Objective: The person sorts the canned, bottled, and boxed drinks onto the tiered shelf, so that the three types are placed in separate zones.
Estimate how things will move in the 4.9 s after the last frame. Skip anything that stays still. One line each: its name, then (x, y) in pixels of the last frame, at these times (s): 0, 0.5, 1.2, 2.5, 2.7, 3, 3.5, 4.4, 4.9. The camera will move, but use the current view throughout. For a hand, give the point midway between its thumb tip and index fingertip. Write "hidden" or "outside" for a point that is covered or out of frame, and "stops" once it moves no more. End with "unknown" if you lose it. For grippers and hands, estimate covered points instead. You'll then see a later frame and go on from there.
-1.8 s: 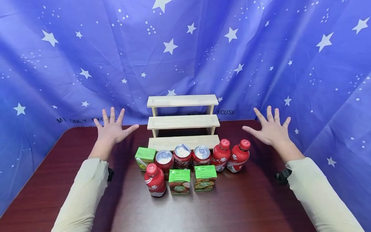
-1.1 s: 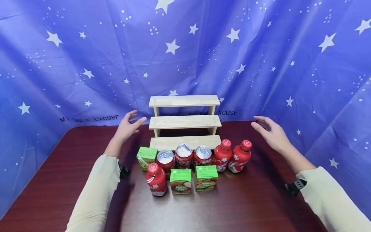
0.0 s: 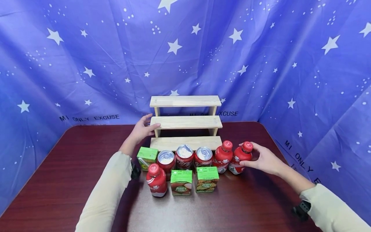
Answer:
red drink bottle: (241, 158) (241, 158) (247, 150) (231, 100) (225, 96) (215, 93) (204, 91) (187, 89) (179, 86)
right hand: (243, 155) (243, 156) (250, 146) (235, 93) (228, 90) (218, 86) (206, 82) (188, 81) (180, 79)

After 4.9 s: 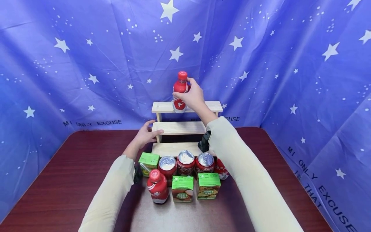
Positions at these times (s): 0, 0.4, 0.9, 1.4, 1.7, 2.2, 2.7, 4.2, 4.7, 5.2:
red drink bottle: (180, 92) (178, 92) (175, 91) (174, 90) stops
right hand: (182, 85) (179, 85) (177, 86) (176, 86) (174, 86) (174, 86) (179, 90) (200, 115) (210, 125) (221, 138)

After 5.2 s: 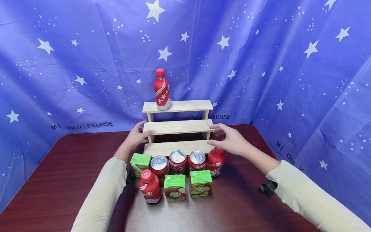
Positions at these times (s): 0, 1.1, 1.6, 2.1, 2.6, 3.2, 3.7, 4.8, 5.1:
red drink bottle: (216, 161) (216, 161) (216, 159) (215, 158) (218, 158) (226, 148) (227, 139) (216, 122) (213, 119)
right hand: (211, 135) (221, 159) (216, 159) (215, 158) (220, 157) (229, 146) (231, 137) (220, 117) (216, 114)

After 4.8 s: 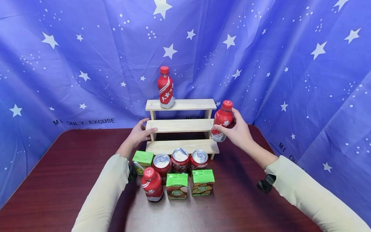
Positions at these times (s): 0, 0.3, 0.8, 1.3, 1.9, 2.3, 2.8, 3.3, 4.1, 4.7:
red drink bottle: (223, 121) (219, 118) (214, 114) (210, 109) (204, 103) (202, 99) (196, 95) (193, 92) (188, 89) (187, 88)
right hand: (224, 117) (220, 113) (215, 108) (211, 104) (205, 98) (202, 93) (197, 89) (195, 85) (190, 83) (189, 83)

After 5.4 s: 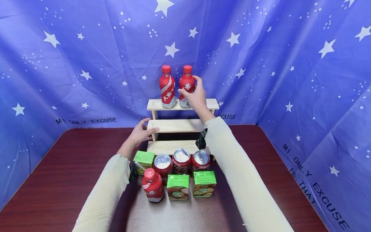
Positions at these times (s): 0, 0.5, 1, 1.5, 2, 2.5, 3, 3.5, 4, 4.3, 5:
right hand: (189, 81) (188, 81) (191, 83) (192, 90) (192, 101) (189, 115) (181, 130) (175, 146) (167, 163) (162, 171) (153, 181)

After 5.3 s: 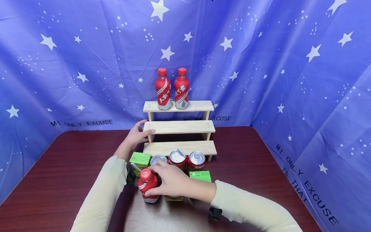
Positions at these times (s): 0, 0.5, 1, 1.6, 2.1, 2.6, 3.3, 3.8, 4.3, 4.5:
red drink bottle: (148, 186) (148, 185) (147, 190) (148, 178) (151, 175) (162, 165) (186, 141) (200, 125) (205, 117) (207, 112)
right hand: (147, 184) (148, 186) (146, 190) (147, 175) (150, 171) (161, 159) (186, 136) (201, 119) (206, 109) (208, 104)

